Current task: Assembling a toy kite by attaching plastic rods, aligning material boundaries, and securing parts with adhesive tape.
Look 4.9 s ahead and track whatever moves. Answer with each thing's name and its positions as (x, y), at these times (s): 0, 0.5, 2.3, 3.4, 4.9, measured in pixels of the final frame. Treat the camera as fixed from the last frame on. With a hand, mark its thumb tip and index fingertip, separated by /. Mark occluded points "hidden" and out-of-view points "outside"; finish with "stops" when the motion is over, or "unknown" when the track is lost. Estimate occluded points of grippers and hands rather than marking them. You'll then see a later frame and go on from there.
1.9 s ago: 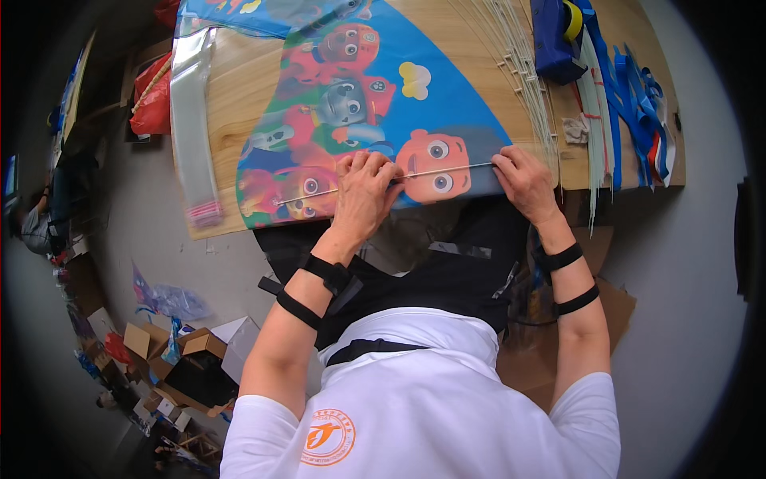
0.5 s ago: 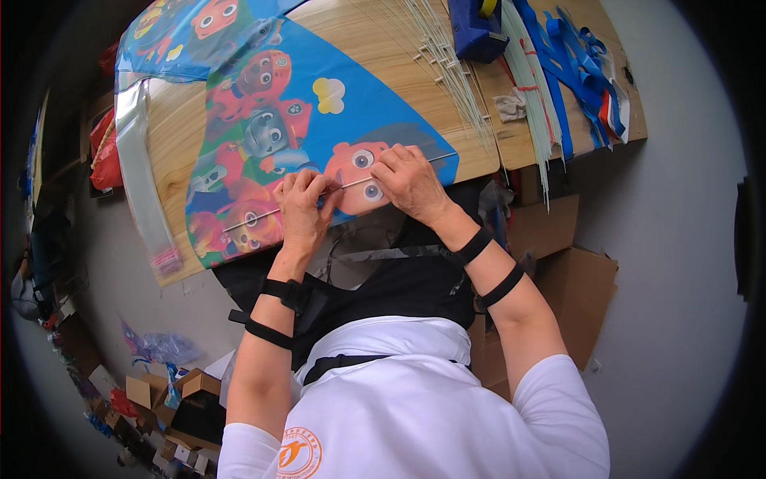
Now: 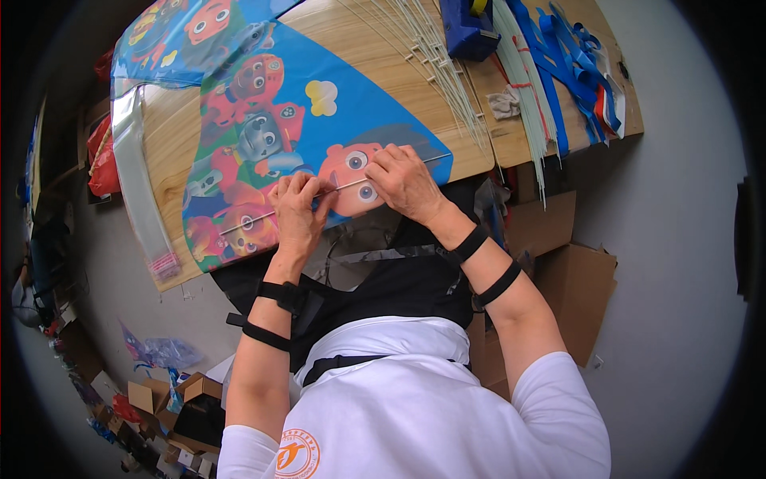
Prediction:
left hand: (332, 196)/(328, 189) (332, 196)/(327, 188) (338, 195)/(335, 185) (341, 196)/(335, 181) (232, 244)/(223, 236)

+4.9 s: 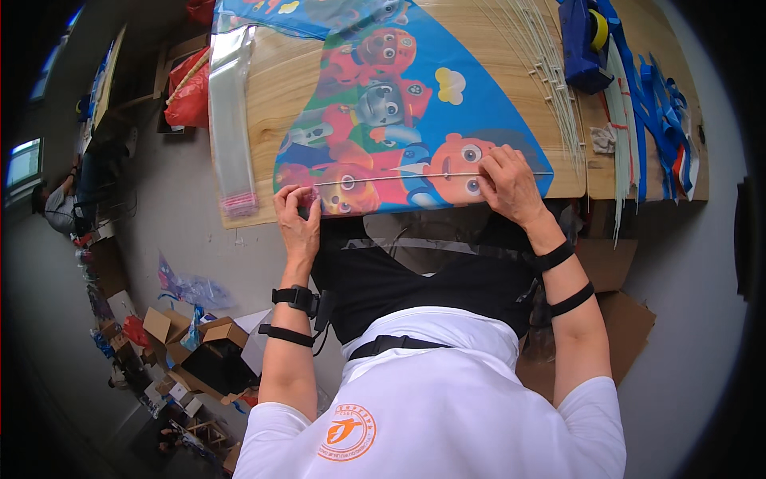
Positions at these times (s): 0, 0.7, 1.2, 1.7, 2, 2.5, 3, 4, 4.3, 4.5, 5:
clear adhesive tape strip: (419, 243) (419, 243) (419, 243) (419, 243) (419, 243) (419, 243) (419, 243) (419, 243) (422, 240) (408, 246) (407, 231)
left hand: (315, 202)/(307, 191) (314, 200)/(308, 184) (319, 199)/(313, 185) (310, 200)/(303, 191) (310, 201)/(306, 191) (313, 201)/(306, 189) (315, 200)/(306, 186) (261, 236)/(258, 229) (273, 259)/(274, 252) (282, 265)/(283, 258) (289, 241)/(310, 242)

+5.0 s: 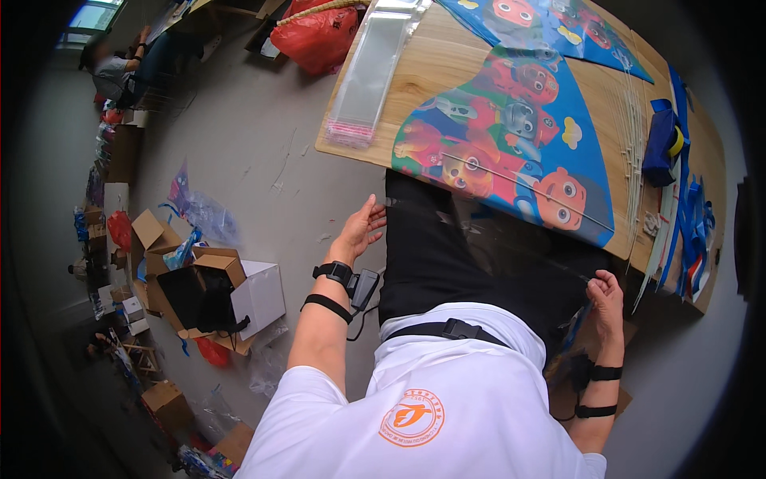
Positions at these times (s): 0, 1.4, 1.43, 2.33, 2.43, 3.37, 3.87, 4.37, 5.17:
clear adhesive tape strip: (491, 234) (498, 230) (502, 231) (534, 221) (534, 219) (530, 201) (533, 197) (536, 199) (527, 198)
left hand: (373, 195)/(385, 207) (352, 188)/(351, 184) (355, 186)/(355, 182) (416, 159)/(417, 159) (417, 155)/(418, 157) (420, 149)/(418, 150) (425, 148)/(422, 151) (433, 150)/(428, 153) (414, 149)/(412, 150)
right hand: (590, 283)/(596, 272) (615, 278)/(618, 270) (616, 278)/(618, 272) (625, 261)/(624, 259) (624, 258)/(623, 257) (615, 238)/(623, 236) (616, 238)/(623, 236) (619, 241)/(626, 238) (612, 237)/(622, 236)

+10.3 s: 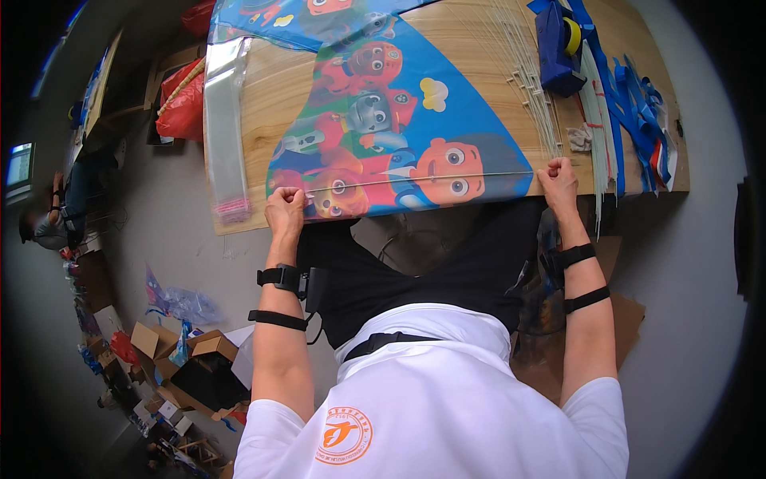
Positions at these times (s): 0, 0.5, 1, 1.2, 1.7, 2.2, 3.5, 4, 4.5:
left hand: (300, 189)/(298, 192) (295, 192)/(285, 192) (292, 190)/(275, 188) (292, 190)/(275, 189) (292, 190)/(275, 188) (290, 188)/(274, 187) (310, 199)/(291, 181) (319, 208)/(287, 184) unknown
right hand: (540, 170)/(551, 165) (537, 171)/(547, 165) (535, 170)/(545, 165) (534, 169)/(544, 165) (534, 169)/(544, 164) (533, 167)/(542, 163) (525, 167)/(543, 163) (532, 159)/(544, 164) (532, 168)/(545, 164)

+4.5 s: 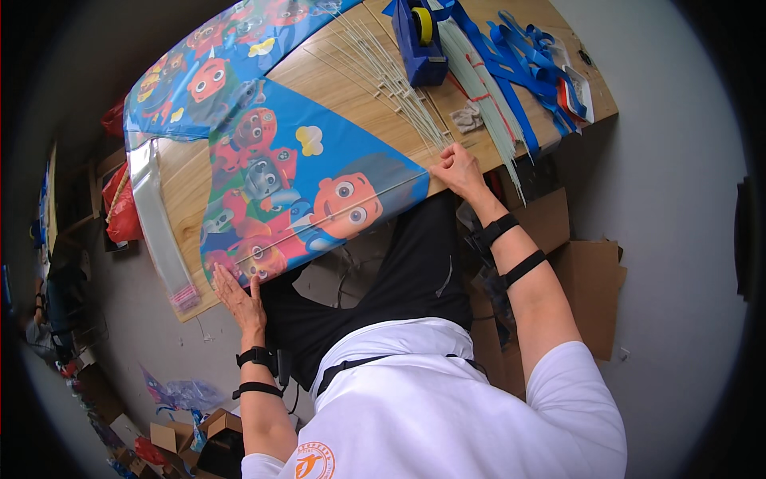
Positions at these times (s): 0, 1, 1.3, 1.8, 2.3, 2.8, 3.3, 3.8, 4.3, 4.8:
right hand: (431, 167)/(445, 157) (442, 163)/(450, 155) (438, 166)/(448, 158) (440, 166)/(448, 157) (441, 165)/(449, 156) (445, 164)/(452, 156) (446, 163)/(452, 155) (438, 167)/(445, 159) (434, 167)/(442, 159) (430, 169)/(442, 160)

